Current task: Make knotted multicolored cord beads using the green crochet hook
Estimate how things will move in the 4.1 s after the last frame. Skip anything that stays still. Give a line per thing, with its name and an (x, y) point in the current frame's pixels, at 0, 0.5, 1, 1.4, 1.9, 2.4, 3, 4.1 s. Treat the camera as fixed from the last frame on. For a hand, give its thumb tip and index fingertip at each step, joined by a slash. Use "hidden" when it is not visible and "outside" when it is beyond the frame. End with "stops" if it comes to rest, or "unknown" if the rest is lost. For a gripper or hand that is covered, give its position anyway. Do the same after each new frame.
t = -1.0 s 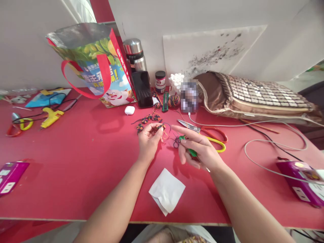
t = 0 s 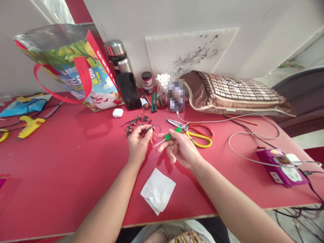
green-handled crochet hook: (173, 134) (172, 135) (166, 136) (181, 133) (177, 135) (177, 134) (184, 143) (187, 142)
multicolored cord knot with loose loops: (150, 129) (150, 131) (150, 131) (149, 130) (151, 132) (154, 133) (154, 133) (158, 134)
left hand: (154, 129)/(152, 128) (156, 131)/(153, 130) (156, 131)/(153, 130) (155, 131)/(152, 130) (153, 132)/(153, 129) (158, 133)/(156, 132) (156, 135)/(156, 132) (159, 135)/(162, 131)
right hand: (167, 129)/(157, 138) (166, 131)/(157, 136) (165, 138)/(160, 126) (183, 127)/(180, 136) (178, 129)/(171, 131) (177, 131)/(168, 126) (171, 137)/(166, 136) (173, 137)/(169, 137)

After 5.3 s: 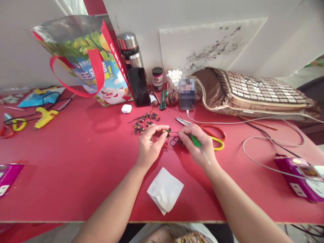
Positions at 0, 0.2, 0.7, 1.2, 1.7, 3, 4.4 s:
green-handled crochet hook: (194, 140) (197, 139) (192, 144) (193, 143) (198, 143) (206, 135) (198, 147)
multicolored cord knot with loose loops: (166, 132) (173, 135) (172, 137) (172, 134) (169, 132) (172, 137) (166, 134)
left hand: (168, 132)/(169, 128) (173, 135)/(176, 134) (176, 138)/(175, 140) (175, 136)/(173, 135) (171, 134)/(171, 129) (177, 138)/(173, 135) (173, 134)/(169, 133)
right hand: (180, 134)/(180, 139) (183, 133)/(182, 137) (177, 138)/(179, 146) (179, 137)/(181, 145) (183, 136)/(183, 142) (198, 125)/(194, 128) (186, 138)/(177, 142)

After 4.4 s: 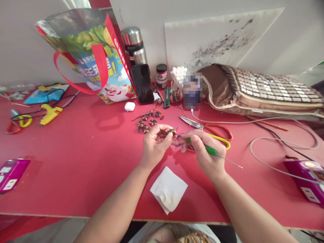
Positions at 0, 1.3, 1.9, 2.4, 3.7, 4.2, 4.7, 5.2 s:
green-handled crochet hook: (205, 147) (202, 152) (197, 158) (198, 157) (200, 146) (201, 150) (197, 139) (208, 148)
right hand: (192, 137)/(182, 141) (184, 142)/(178, 141) (181, 146)/(175, 142) (181, 146)/(175, 142) (187, 138)/(181, 139) (185, 141)/(178, 142) (190, 129)/(183, 134) (195, 136)/(185, 140)

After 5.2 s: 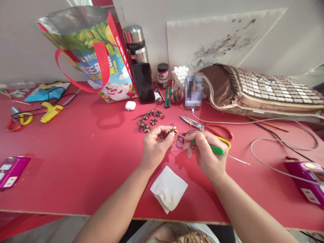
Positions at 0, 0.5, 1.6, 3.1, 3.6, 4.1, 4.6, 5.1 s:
green-handled crochet hook: (209, 147) (208, 147) (200, 156) (206, 147) (203, 150) (204, 159) (211, 149) (219, 150)
multicolored cord knot with loose loops: (172, 131) (172, 134) (170, 135) (171, 132) (171, 133) (171, 133) (175, 136) (178, 137)
left hand: (177, 134)/(174, 130) (176, 134)/(174, 135) (176, 134)/(174, 136) (177, 134)/(173, 132) (177, 133)/(172, 133) (176, 134)/(174, 133) (183, 138)/(177, 134) (186, 140)/(180, 135)
right hand: (196, 135)/(186, 139) (195, 136)/(185, 139) (184, 144)/(175, 147) (196, 135)/(184, 139) (192, 136)/(181, 141) (186, 145)/(178, 149) (206, 134)/(190, 140) (219, 131)/(193, 141)

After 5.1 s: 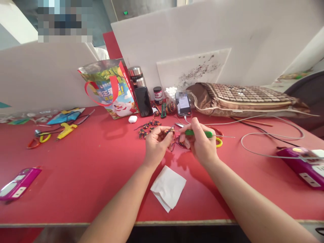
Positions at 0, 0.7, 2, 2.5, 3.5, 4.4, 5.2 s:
green-handled crochet hook: (199, 134) (191, 149) (190, 135) (191, 123) (170, 141) (172, 141) (209, 126)
multicolored cord knot with loose loops: (170, 132) (165, 132) (168, 130) (165, 127) (157, 125) (161, 129) (165, 128)
left hand: (175, 132)/(171, 131) (171, 130)/(169, 130) (173, 130)/(170, 131) (170, 128)/(167, 125) (162, 124)/(158, 123) (166, 127)/(163, 127) (170, 128)/(167, 126)
right hand: (194, 117)/(181, 132) (175, 138)/(171, 145) (184, 121)/(175, 132) (182, 125)/(178, 136) (165, 140)/(178, 160) (170, 148)/(168, 147) (195, 111)/(188, 125)

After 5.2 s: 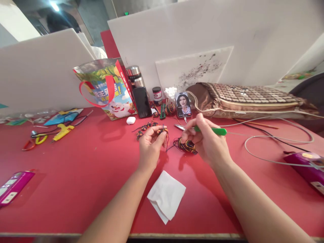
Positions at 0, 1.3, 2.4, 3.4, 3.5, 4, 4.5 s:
green-handled crochet hook: (211, 130) (205, 149) (204, 150) (200, 153) (201, 151) (205, 134) (203, 129)
multicolored cord knot with loose loops: (164, 131) (167, 135) (168, 134) (168, 135) (167, 135) (173, 139) (176, 140)
left hand: (168, 131)/(166, 129) (173, 135)/(168, 134) (173, 136)/(168, 134) (173, 134)/(169, 132) (171, 135)/(170, 132) (173, 140)/(177, 140) (179, 143)/(178, 142)
right hand: (195, 114)/(188, 128) (183, 134)/(179, 138) (182, 135)/(179, 141) (180, 136)/(173, 139) (180, 135)/(174, 139) (185, 134)/(183, 136) (184, 118)/(185, 137)

